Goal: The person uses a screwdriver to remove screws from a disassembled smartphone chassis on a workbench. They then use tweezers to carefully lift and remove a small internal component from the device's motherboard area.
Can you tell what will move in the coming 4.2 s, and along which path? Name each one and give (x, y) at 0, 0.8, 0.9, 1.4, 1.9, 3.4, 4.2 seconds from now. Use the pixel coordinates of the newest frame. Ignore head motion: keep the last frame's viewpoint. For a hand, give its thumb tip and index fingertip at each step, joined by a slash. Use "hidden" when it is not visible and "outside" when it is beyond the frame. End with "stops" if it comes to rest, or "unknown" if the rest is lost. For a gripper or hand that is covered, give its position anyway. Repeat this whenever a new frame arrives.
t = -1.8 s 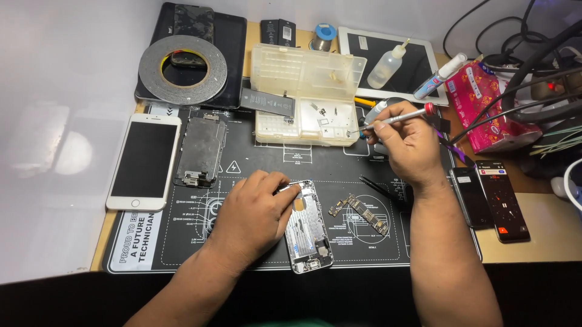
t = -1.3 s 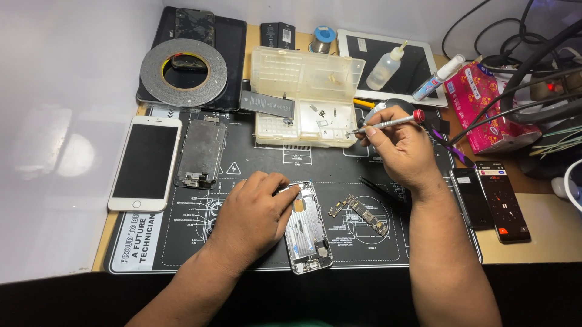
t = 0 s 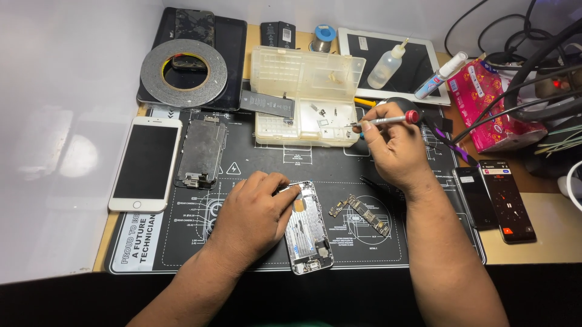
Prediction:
silver screwdriver with red cap: (386, 121) (369, 153) (360, 161) (351, 167) (346, 174) stops
right hand: (365, 121)/(366, 119) (343, 159)/(343, 155) (334, 169)/(333, 167) (330, 181)/(331, 175) (326, 189)/(325, 185) stops

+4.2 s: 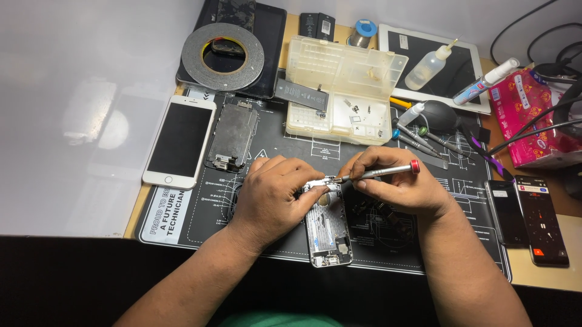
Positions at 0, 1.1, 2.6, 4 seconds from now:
silver screwdriver with red cap: (378, 173) (379, 173) (380, 165) (364, 173)
right hand: (354, 184)/(354, 181) (352, 184)/(352, 180) (358, 171)/(352, 167) (343, 178)/(340, 174)

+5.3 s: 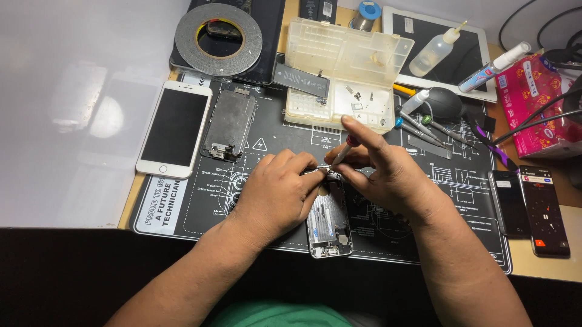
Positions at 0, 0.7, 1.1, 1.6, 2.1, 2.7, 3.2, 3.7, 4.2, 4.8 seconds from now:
silver screwdriver with red cap: (342, 153) (341, 158) (340, 158) (338, 159) (339, 156) (339, 158) (451, 109) (430, 116) (452, 169) (446, 188)
left hand: (320, 182)/(318, 180) (320, 183)/(322, 178) (318, 185)/(321, 179) (320, 183)/(321, 179) (321, 184)/(320, 179) (318, 186)/(320, 181) (320, 185)/(313, 179) (310, 183)/(320, 177) (308, 184)/(314, 179) (302, 179)/(306, 161)
right hand: (343, 168)/(347, 116) (344, 154)/(338, 129) (343, 155)/(334, 128) (341, 154)/(332, 126) (343, 152)/(338, 120) (335, 156)/(333, 129) (440, 108)/(498, 64) (421, 116)/(469, 69) (452, 173)/(453, 161) (397, 222)/(407, 207)

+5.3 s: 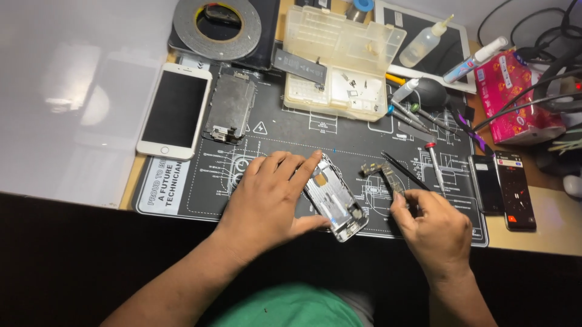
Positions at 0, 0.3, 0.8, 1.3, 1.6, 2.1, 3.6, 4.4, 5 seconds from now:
L-shaped phone logic board: (391, 179) (396, 179) (363, 184) (346, 175) (333, 177) stops
left hand: (329, 226)/(316, 153) (335, 216)/(311, 164) (328, 204)/(306, 175) (327, 203)/(305, 174) (328, 204)/(304, 180) (326, 203)/(303, 178) (324, 200)/(301, 177) (317, 192)/(302, 175) (317, 194)/(308, 180)
right hand: (400, 196)/(405, 199) (397, 202)/(405, 188) (373, 210)/(372, 195) (359, 195)/(358, 184) (351, 189)/(348, 185) (351, 186)/(348, 187) (352, 185)/(347, 185) (357, 198)/(353, 193) (357, 196)/(356, 194)

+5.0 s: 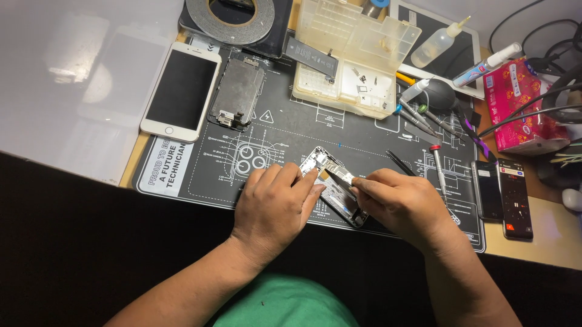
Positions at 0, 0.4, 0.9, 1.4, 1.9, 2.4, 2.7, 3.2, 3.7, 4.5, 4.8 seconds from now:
L-shaped phone logic board: (338, 169) (352, 170) (333, 168) (332, 165) (332, 166) (329, 164) (327, 162) (326, 160) (326, 160) (344, 174) (347, 177)
left hand: (321, 186)/(312, 172) (322, 187)/(312, 173) (322, 187)/(313, 173) (320, 188)/(314, 171) (321, 187)/(314, 172) (321, 188)/(314, 173) (321, 189)/(313, 172) (322, 190)/(311, 173) (325, 190)/(316, 175) (325, 187)/(315, 179) (335, 213)/(335, 163)
right hand: (359, 192)/(359, 190) (371, 180)/(365, 181) (351, 185)/(345, 181) (350, 184)/(348, 178) (348, 185)/(345, 180) (346, 182)/(336, 174) (339, 181)/(330, 174) (333, 180)/(329, 171) (333, 182)/(327, 173) (382, 203)/(367, 195) (364, 220)/(366, 195)

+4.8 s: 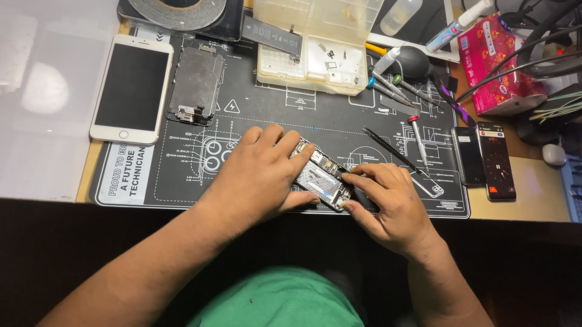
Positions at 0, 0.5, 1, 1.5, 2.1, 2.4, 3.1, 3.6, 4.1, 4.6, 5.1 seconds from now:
open silver phone chassis: (317, 174) (316, 160) (313, 157) (315, 156) (313, 157) (314, 158) (314, 159) (314, 158) (314, 157) (313, 157) (319, 156)
L-shaped phone logic board: (323, 162) (328, 148) stops
black tweezers: (396, 153) (391, 148) (409, 154) (392, 151) (374, 154) (373, 155) (371, 151) (369, 152) (379, 150) (369, 151) (388, 146)
left hand: (315, 200)/(308, 148) (321, 181)/(316, 149) (320, 179)/(310, 146) (318, 177)/(311, 146) (317, 180)/(309, 146) (317, 180)/(310, 147) (318, 180)/(311, 148) (318, 178)/(317, 147) (319, 174)/(317, 152) (321, 172)/(318, 157) (326, 183)/(328, 150)
right hand: (345, 204)/(345, 178) (389, 150)/(393, 139) (416, 143)/(406, 131) (376, 153)/(372, 146) (364, 155)/(359, 152) (365, 156)/(361, 151) (371, 152)/(363, 151) (366, 153)/(358, 153) (372, 147)/(363, 147) (363, 150)/(354, 150) (373, 144)/(363, 145)

